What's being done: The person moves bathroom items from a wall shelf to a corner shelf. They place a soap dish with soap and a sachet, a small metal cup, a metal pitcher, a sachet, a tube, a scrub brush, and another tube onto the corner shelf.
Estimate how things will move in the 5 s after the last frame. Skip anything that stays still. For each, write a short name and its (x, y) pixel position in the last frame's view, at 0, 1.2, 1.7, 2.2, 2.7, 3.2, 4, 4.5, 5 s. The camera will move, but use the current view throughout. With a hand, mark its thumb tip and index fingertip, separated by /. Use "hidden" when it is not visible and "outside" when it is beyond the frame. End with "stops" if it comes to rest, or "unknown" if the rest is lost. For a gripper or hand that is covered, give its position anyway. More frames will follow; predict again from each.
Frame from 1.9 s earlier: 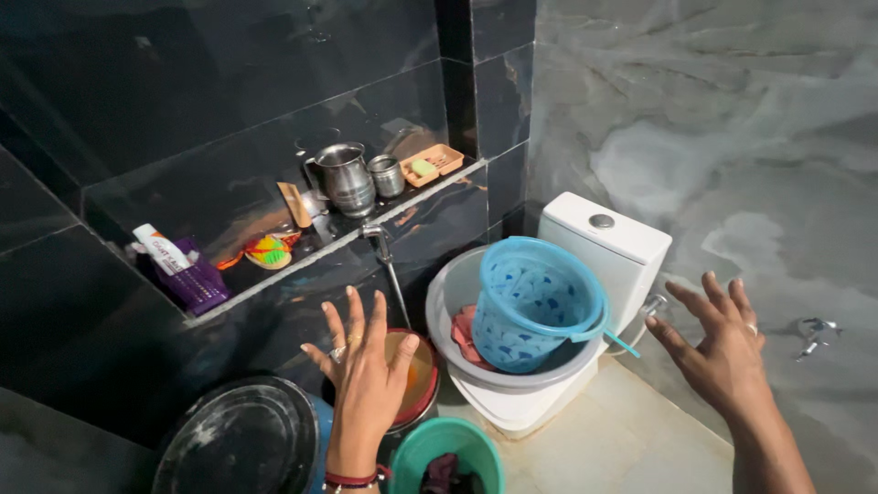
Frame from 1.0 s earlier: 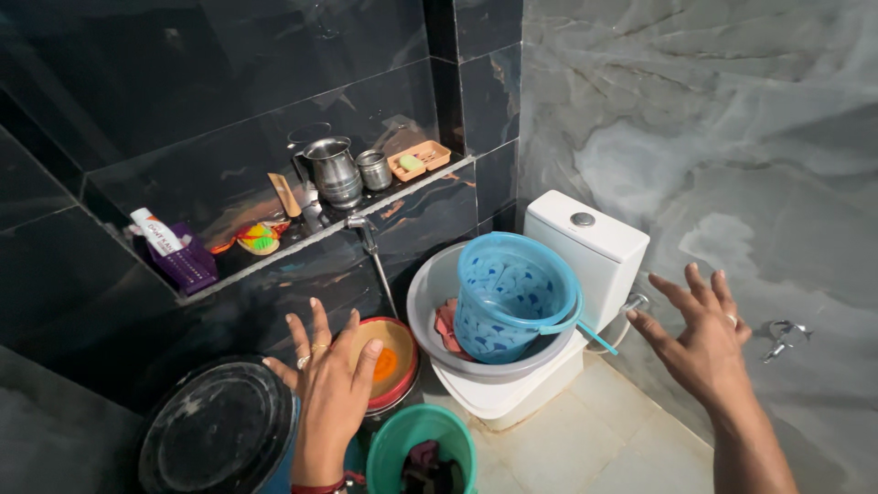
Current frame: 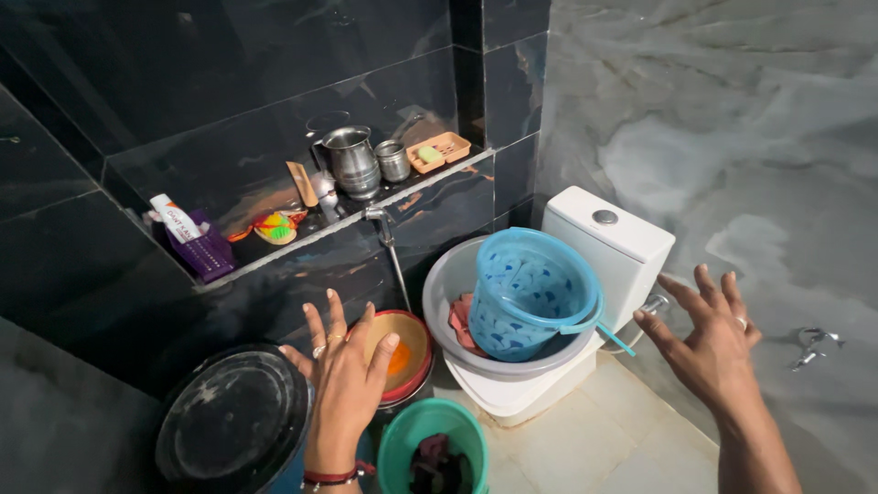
left hand: (392, 335)/(370, 310) (353, 315)/(334, 291) (339, 307)/(333, 285) (350, 304)/(345, 283) (363, 311)/(359, 289) (389, 315)/(390, 292) (379, 322)/(378, 297) (358, 308)/(352, 284) (362, 256)/(351, 234)
right hand: (637, 321)/(661, 280) (550, 290)/(575, 252) (542, 305)/(570, 271) (506, 287)/(537, 262) (497, 272)/(525, 250) (533, 317)/(569, 297) (503, 322)/(538, 304) (478, 288)/(504, 266) (476, 246)/(497, 224)

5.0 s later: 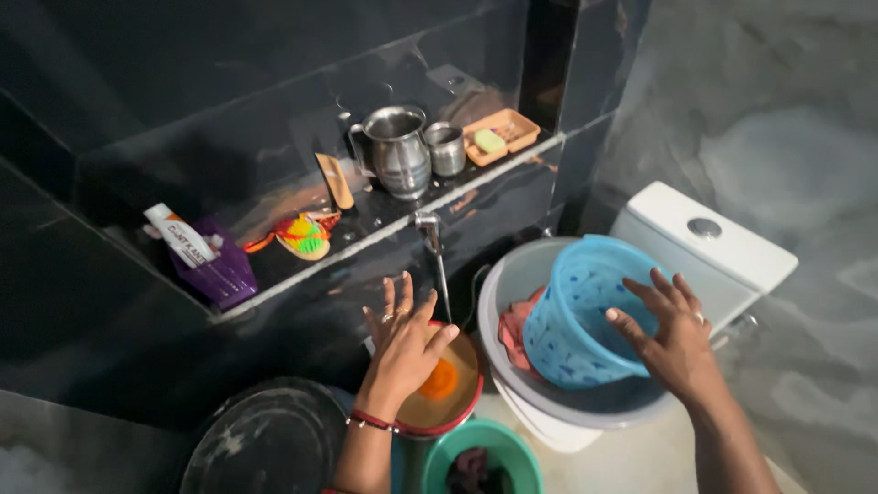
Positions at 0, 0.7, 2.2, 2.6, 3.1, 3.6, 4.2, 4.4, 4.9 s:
orange soap dish with soap and sachet: (499, 136) (499, 136) (499, 136) (493, 122) (514, 140) (525, 176) (560, 263) (564, 292) (589, 377)
left hand: (455, 329)/(432, 293) (421, 277)/(399, 243) (365, 233)/(374, 210) (369, 236)/(372, 207) (362, 227)/(371, 205) (432, 271)/(410, 247) (498, 299)/(504, 282) (504, 334)/(512, 325) (508, 450)/(517, 416)
right hand: (610, 318)/(626, 283) (569, 276)/(576, 258) (461, 167)/(477, 134) (470, 155)/(485, 149) (505, 175)/(520, 171) (535, 233)/(552, 234) (579, 342)/(595, 340) (585, 382)/(603, 378) outside

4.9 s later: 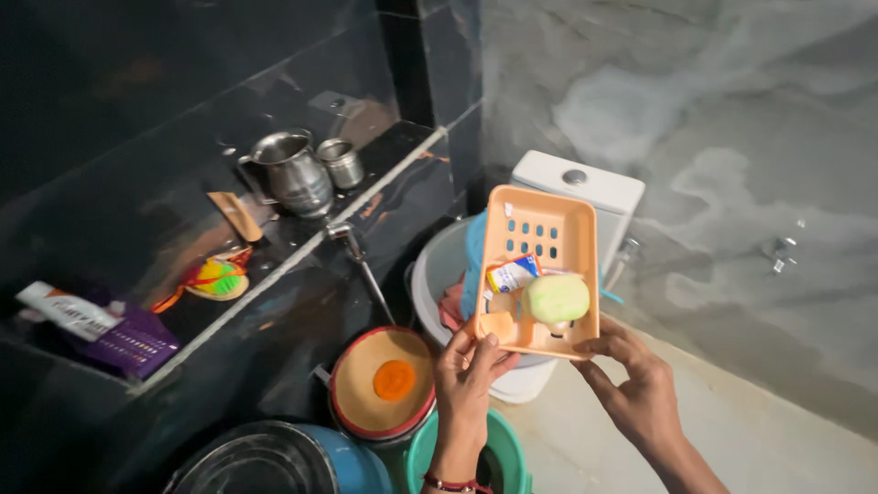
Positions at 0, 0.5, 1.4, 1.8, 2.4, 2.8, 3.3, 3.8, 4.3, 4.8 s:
orange soap dish with soap and sachet: (539, 272) (690, 344) outside hidden hidden hidden hidden hidden hidden hidden
left hand: (490, 335)/(492, 315) (610, 398)/(611, 373) outside outside unknown
right hand: (579, 363)/(587, 348) (716, 457)/(728, 436) outside unknown

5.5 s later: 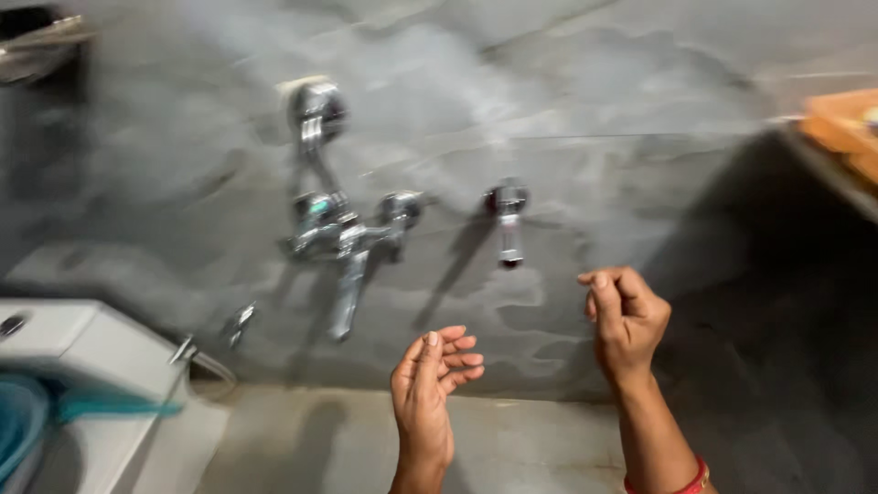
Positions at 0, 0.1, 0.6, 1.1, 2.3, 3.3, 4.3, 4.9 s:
left hand: (429, 337)/(460, 331) (369, 361)/(402, 351) outside outside unknown
right hand: (600, 273)/(585, 283) (533, 296)/(520, 307) (247, 441)/(252, 454) outside outside outside outside outside

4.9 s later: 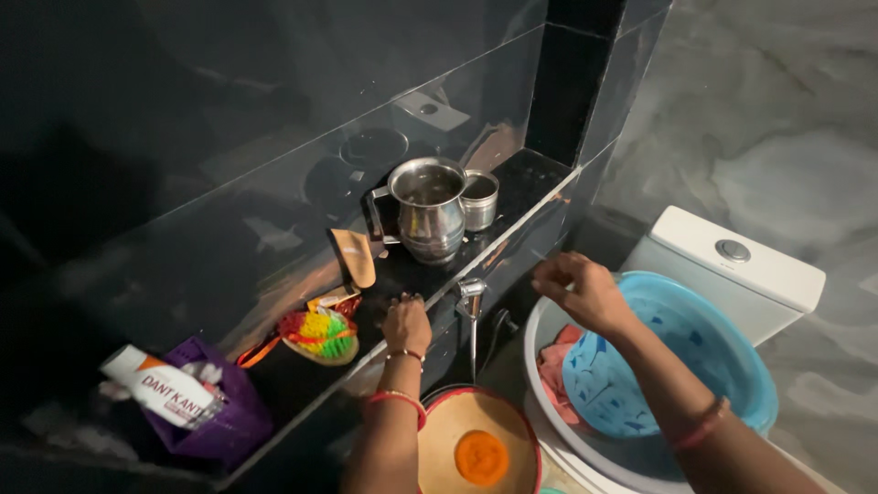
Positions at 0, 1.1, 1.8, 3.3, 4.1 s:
small steel cup: (479, 200) (525, 225) (767, 439) hidden hidden
left hand: (418, 306)/(419, 304) (418, 312)/(421, 301) (473, 370)/(444, 329) unknown
right hand: (538, 286)/(540, 278) (508, 264)/(509, 242) (838, 481)/(816, 480) unknown

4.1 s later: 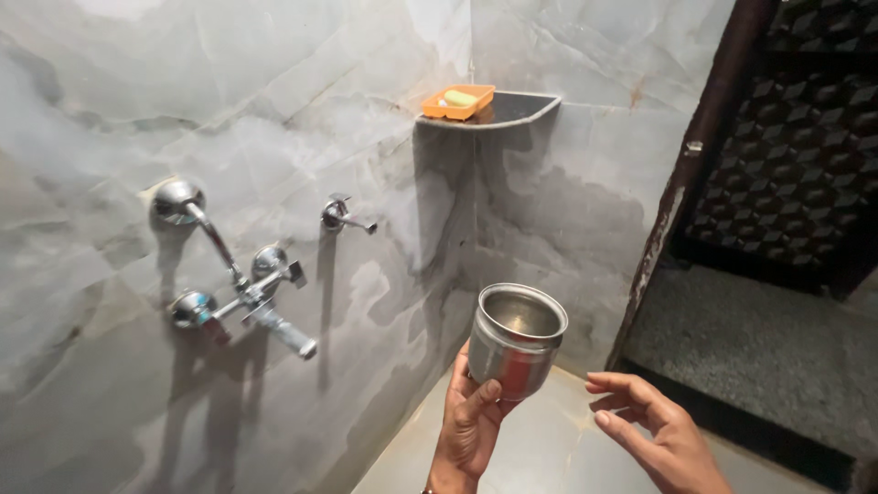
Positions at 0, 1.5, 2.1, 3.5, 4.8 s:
small steel cup: (516, 340) (515, 62) (474, 77) hidden hidden
left hand: (499, 385)/(485, 331) (512, 122)/(502, 114) (507, 122)/(497, 113) (475, 183)/(427, 166) unknown
right hand: (596, 413)/(593, 381) (519, 79)/(529, 67) (479, 87)/(486, 74) (471, 154)/(455, 144) outside

